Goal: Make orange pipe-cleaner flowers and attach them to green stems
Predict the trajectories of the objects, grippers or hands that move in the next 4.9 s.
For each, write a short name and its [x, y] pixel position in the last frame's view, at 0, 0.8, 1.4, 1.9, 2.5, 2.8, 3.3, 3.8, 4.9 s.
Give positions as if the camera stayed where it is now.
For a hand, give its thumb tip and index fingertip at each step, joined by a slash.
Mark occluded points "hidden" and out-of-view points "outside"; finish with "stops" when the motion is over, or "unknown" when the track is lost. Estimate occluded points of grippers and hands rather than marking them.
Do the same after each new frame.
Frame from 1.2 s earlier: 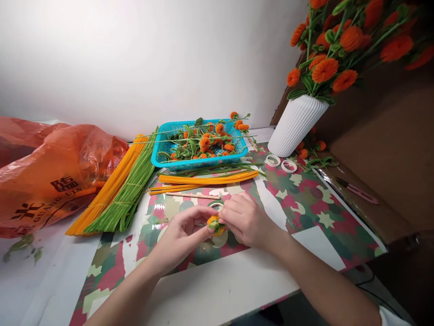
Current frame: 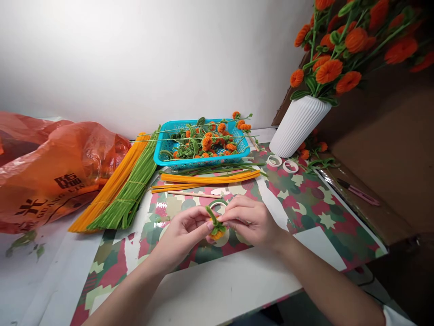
orange pipe-cleaner flower with green stem: [217, 229] [214, 223] [214, 219] [216, 215] [218, 215] [216, 211] [218, 214] [217, 209] [216, 218]
left hand: [218, 222]/[221, 221] [216, 223]/[219, 222] [213, 213]/[215, 216] [212, 215]/[214, 213] [213, 216]/[220, 210] [213, 209]/[215, 198] [216, 211]/[220, 201] [215, 212]/[219, 198] [211, 209]/[213, 219]
right hand: [226, 221]/[220, 225] [224, 216]/[220, 225] [224, 213]/[220, 215] [222, 214]/[224, 222] [222, 214]/[232, 228] [224, 207]/[228, 227] [224, 211]/[234, 224] [221, 212]/[223, 229] [220, 222]/[222, 226]

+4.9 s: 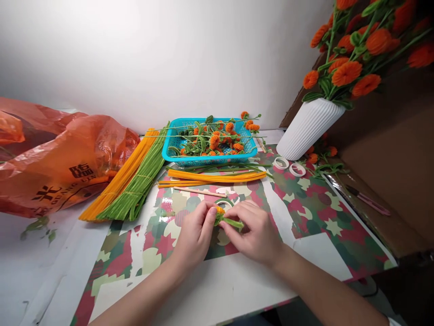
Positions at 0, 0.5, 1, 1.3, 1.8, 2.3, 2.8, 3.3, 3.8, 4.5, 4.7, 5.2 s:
orange pipe-cleaner flower with green stem: [221, 216] [220, 217] [221, 217] [224, 220] [200, 208] [203, 211] [210, 213] [214, 214] stops
green floral tape roll: [224, 206] [224, 206] [224, 206] [224, 206] [222, 214] [238, 204] [240, 200] stops
left hand: [216, 207]/[218, 217] [219, 207]/[215, 219] [217, 208]/[216, 219] [220, 212]/[219, 223] [197, 198]/[200, 202] [195, 213]/[206, 202] [210, 211]/[210, 215] [214, 224]/[215, 211] [217, 224]/[216, 227] [213, 217]/[211, 224] [212, 215]/[209, 224] [219, 226]/[218, 210]
right hand: [225, 221]/[226, 225] [225, 220]/[227, 233] [226, 216]/[230, 228] [227, 216]/[236, 228] [222, 232]/[225, 219] [242, 215]/[242, 215] [232, 232]/[233, 239] [221, 221]/[227, 232] [220, 224]/[225, 232] [219, 221]/[224, 225] [220, 219]/[227, 229] [223, 213]/[226, 221]

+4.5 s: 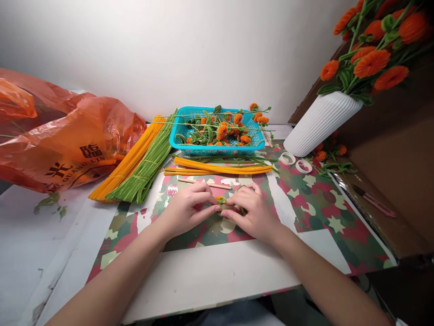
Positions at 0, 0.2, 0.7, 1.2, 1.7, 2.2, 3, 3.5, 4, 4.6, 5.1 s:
orange pipe-cleaner flower with green stem: [221, 201] [221, 202] [219, 204] [222, 205] [222, 206] [222, 205] [223, 203] [226, 213] [225, 228] [224, 205] [224, 201]
left hand: [218, 205]/[216, 211] [217, 203]/[213, 212] [223, 215]/[223, 199] [220, 199]/[222, 204] [221, 202]/[220, 208] [220, 199]/[215, 200] [222, 197]/[222, 204] [228, 205]/[225, 212] [229, 219]/[222, 224] [232, 216]/[227, 197] [223, 191]/[227, 195]
right hand: [223, 210]/[228, 214] [224, 208]/[231, 218] [227, 202]/[230, 210] [227, 200]/[229, 207] [226, 199]/[227, 204] [227, 199]/[227, 205] [226, 197]/[225, 201] [227, 201]/[227, 206] [227, 214]/[225, 217] [234, 198]/[231, 200] [234, 200]/[237, 205]

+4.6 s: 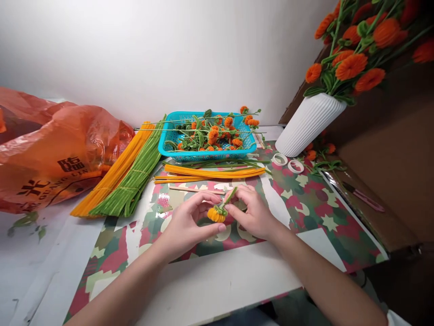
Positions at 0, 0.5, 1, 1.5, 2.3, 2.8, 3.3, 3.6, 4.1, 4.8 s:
orange pipe-cleaner flower with green stem: [218, 212] [218, 208] [216, 207] [216, 210] [210, 211] [210, 216] [210, 221] [212, 212] [214, 239] [223, 224]
left hand: [225, 224]/[220, 204] [215, 199]/[220, 201] [214, 200]/[219, 199] [214, 195]/[217, 223] [216, 212]/[217, 217] [218, 219]/[216, 222] [215, 208]/[217, 215] [221, 214]/[224, 212] [220, 232]/[216, 236] [222, 218]/[221, 223]
right hand: [228, 204]/[225, 206] [228, 207]/[231, 212] [229, 205]/[236, 207] [229, 204]/[241, 203] [224, 207]/[230, 202] [219, 213]/[219, 197] [223, 212]/[221, 216] [224, 207]/[220, 211] [223, 223]/[219, 229] [222, 214]/[222, 220]

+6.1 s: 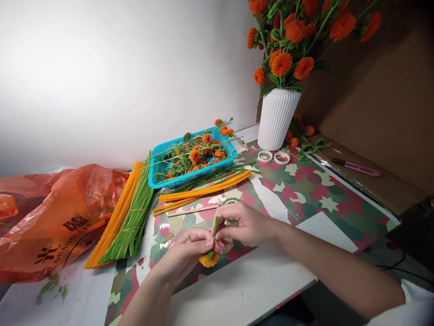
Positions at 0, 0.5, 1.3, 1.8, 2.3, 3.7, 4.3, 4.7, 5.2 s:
orange pipe-cleaner flower with green stem: [210, 255] [216, 239] [211, 250] [210, 245] [213, 273] [208, 259] [200, 242] [207, 260] [201, 264]
left hand: [215, 242]/[216, 253] [217, 230]/[217, 238] [218, 234]/[216, 243] [218, 231]/[218, 235] [220, 253]/[223, 269] [218, 239]/[218, 251] [215, 232]/[217, 238] [219, 237]/[223, 248] [216, 237]/[214, 259]
right hand: [216, 235]/[220, 240] [216, 224]/[218, 230] [218, 230]/[218, 236] [218, 227]/[218, 234] [217, 244]/[216, 246] [219, 232]/[216, 235] [218, 227]/[216, 227] [221, 226]/[219, 235] [220, 226]/[219, 234]

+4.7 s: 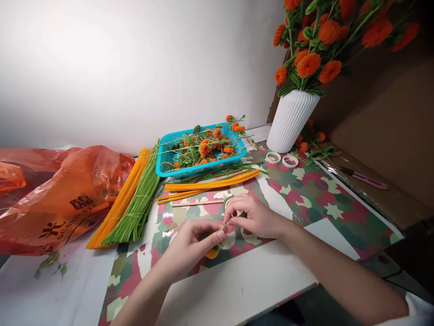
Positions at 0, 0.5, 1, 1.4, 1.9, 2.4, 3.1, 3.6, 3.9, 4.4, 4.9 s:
orange pipe-cleaner flower with green stem: [212, 252] [206, 255] [209, 250] [201, 239] hidden hidden [203, 259] [207, 272] [201, 271] [204, 265] [204, 271]
left hand: [226, 231]/[228, 242] [223, 230]/[219, 252] [221, 227]/[219, 239] [225, 232]/[223, 238] [217, 227]/[216, 238] [221, 228]/[219, 234] [221, 230]/[216, 247] [227, 237]/[222, 249] [224, 233]/[220, 247] [222, 229]/[218, 245] [213, 230]/[212, 242]
right hand: [227, 221]/[225, 229] [225, 221]/[225, 228] [225, 220]/[228, 225] [225, 223]/[228, 229] [226, 221]/[228, 225] [226, 223]/[230, 228] [224, 227]/[227, 231] [228, 227]/[228, 233] [225, 228]/[226, 234] [223, 226]/[227, 232] [221, 227]/[230, 238]

